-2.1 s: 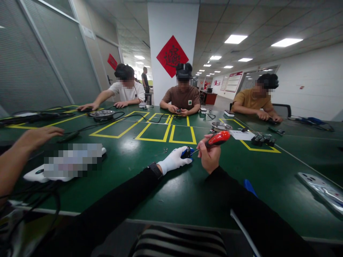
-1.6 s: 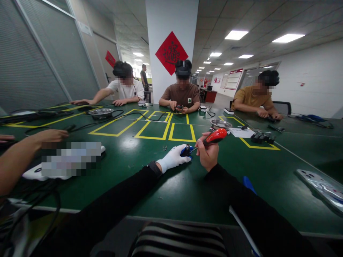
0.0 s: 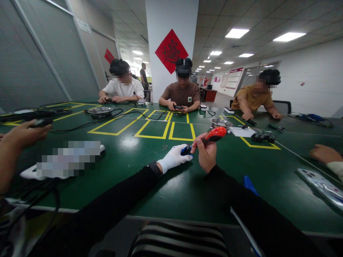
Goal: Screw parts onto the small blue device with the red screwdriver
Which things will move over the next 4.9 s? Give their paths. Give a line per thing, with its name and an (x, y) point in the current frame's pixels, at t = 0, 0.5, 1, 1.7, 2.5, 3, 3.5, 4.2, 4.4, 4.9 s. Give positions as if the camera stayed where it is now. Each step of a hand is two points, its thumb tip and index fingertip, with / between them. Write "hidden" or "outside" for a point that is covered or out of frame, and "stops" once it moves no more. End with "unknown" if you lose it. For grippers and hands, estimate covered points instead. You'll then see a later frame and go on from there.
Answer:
red and black screwdriver: (212, 137) (205, 130) (205, 129) (204, 131) (206, 132) stops
right hand: (198, 138)/(197, 141) (200, 134)/(200, 128) (201, 133)/(200, 128) (196, 139)/(195, 135) stops

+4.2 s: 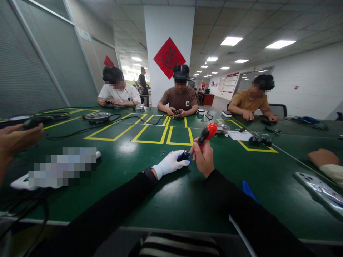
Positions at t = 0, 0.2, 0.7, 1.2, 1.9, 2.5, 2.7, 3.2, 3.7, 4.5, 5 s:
right hand: (195, 144)/(194, 141) (194, 145)/(194, 142) (194, 146)/(193, 143) (194, 147)/(193, 144) (194, 147)/(193, 144) (193, 148)/(192, 145) (193, 147)/(192, 145) (194, 147)/(193, 145) (194, 146)/(194, 144) (193, 144)/(194, 146) (192, 142)/(191, 135)

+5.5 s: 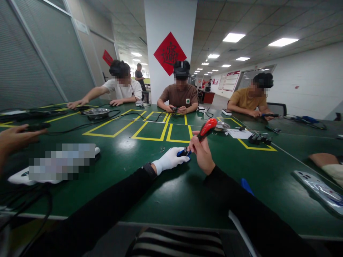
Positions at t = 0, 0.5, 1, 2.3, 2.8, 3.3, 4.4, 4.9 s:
red and black screwdriver: (203, 133) (207, 132) (211, 135) (210, 138) (209, 134) (203, 134) (202, 133) (211, 131)
left hand: (190, 158)/(187, 158) (190, 158)/(187, 159) (190, 158)/(187, 159) (190, 160)/(188, 159) (190, 158)/(187, 159) (190, 158)/(186, 159) (190, 158)/(187, 159) (191, 163)/(190, 151)
right hand: (195, 138)/(193, 136) (200, 136)/(198, 136) (201, 137)/(200, 136) (196, 141)/(197, 141) (197, 135)/(198, 131) (192, 138)/(194, 134) (194, 139)/(194, 134) (206, 135)/(204, 133)

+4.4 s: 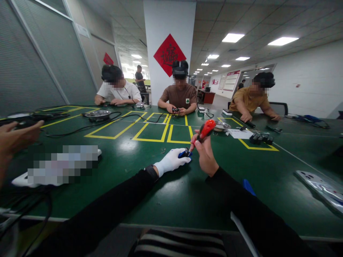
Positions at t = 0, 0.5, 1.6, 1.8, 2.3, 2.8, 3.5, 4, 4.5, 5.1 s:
red and black screwdriver: (203, 133) (212, 132) (203, 145) (201, 144) (202, 145) (202, 144) (203, 145) (206, 142) (193, 138) (193, 141)
small dark device: (185, 153) (187, 155) (139, 128) (129, 129) (124, 134) hidden hidden (177, 136) (186, 151) (184, 152)
left hand: (192, 159)/(188, 160) (193, 164)/(192, 152) (144, 132)/(140, 130) (133, 132)/(128, 133) (126, 137)/(122, 133) (128, 131)/(129, 131) (128, 128)/(130, 128) (180, 139)/(179, 140) (192, 158)/(187, 156) (191, 161)/(188, 152)
right hand: (196, 140)/(195, 135) (207, 135)/(205, 134) (202, 140)/(200, 145) (200, 140)/(198, 145) (201, 140)/(200, 145) (201, 140)/(199, 145) (201, 140)/(199, 145) (204, 139)/(201, 144) (186, 151)/(193, 148) (185, 156)/(189, 150)

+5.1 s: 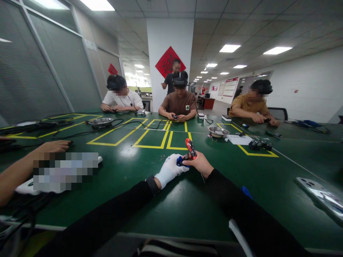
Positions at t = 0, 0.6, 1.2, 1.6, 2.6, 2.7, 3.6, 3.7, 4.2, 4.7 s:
red and black screwdriver: (191, 148) (186, 150) (204, 147) (208, 150) (190, 153) (189, 154) (195, 153) (196, 153) stops
left hand: (189, 168)/(186, 159) (188, 169)/(183, 145) (187, 166)/(187, 157) (164, 149)/(164, 146) (165, 156)/(164, 149) (165, 156)/(164, 149) (159, 143)/(164, 149) (159, 143)/(164, 150) (163, 144)/(169, 148) unknown
right hand: (183, 163)/(187, 158) (181, 164)/(187, 160) (207, 142)/(204, 148) (208, 144)/(208, 148) (191, 151)/(189, 150) (190, 152)/(188, 150) (197, 150)/(196, 150) (198, 150)/(197, 150) (200, 150)/(199, 150) (200, 150)/(200, 150)

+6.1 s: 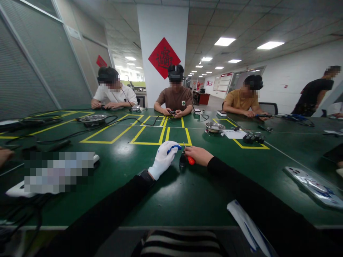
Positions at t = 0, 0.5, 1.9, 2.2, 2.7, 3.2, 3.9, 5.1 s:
red and black screwdriver: (190, 159) (190, 159) (190, 159) (190, 159) (190, 159) (190, 159) (190, 159) (207, 142)
left hand: (176, 148)/(180, 148) (175, 148)/(179, 149) (183, 160)/(177, 138) (185, 166)/(188, 151) (185, 165)/(185, 152) (184, 164)/(183, 151) (183, 164)/(183, 150) (185, 164)/(185, 155)
right hand: (191, 158)/(184, 158) (197, 156)/(188, 160) (189, 155)/(187, 156) (186, 160)/(185, 161) (186, 160)/(183, 161) (184, 160)/(183, 161) (199, 151)/(191, 147) (199, 146)/(201, 139)

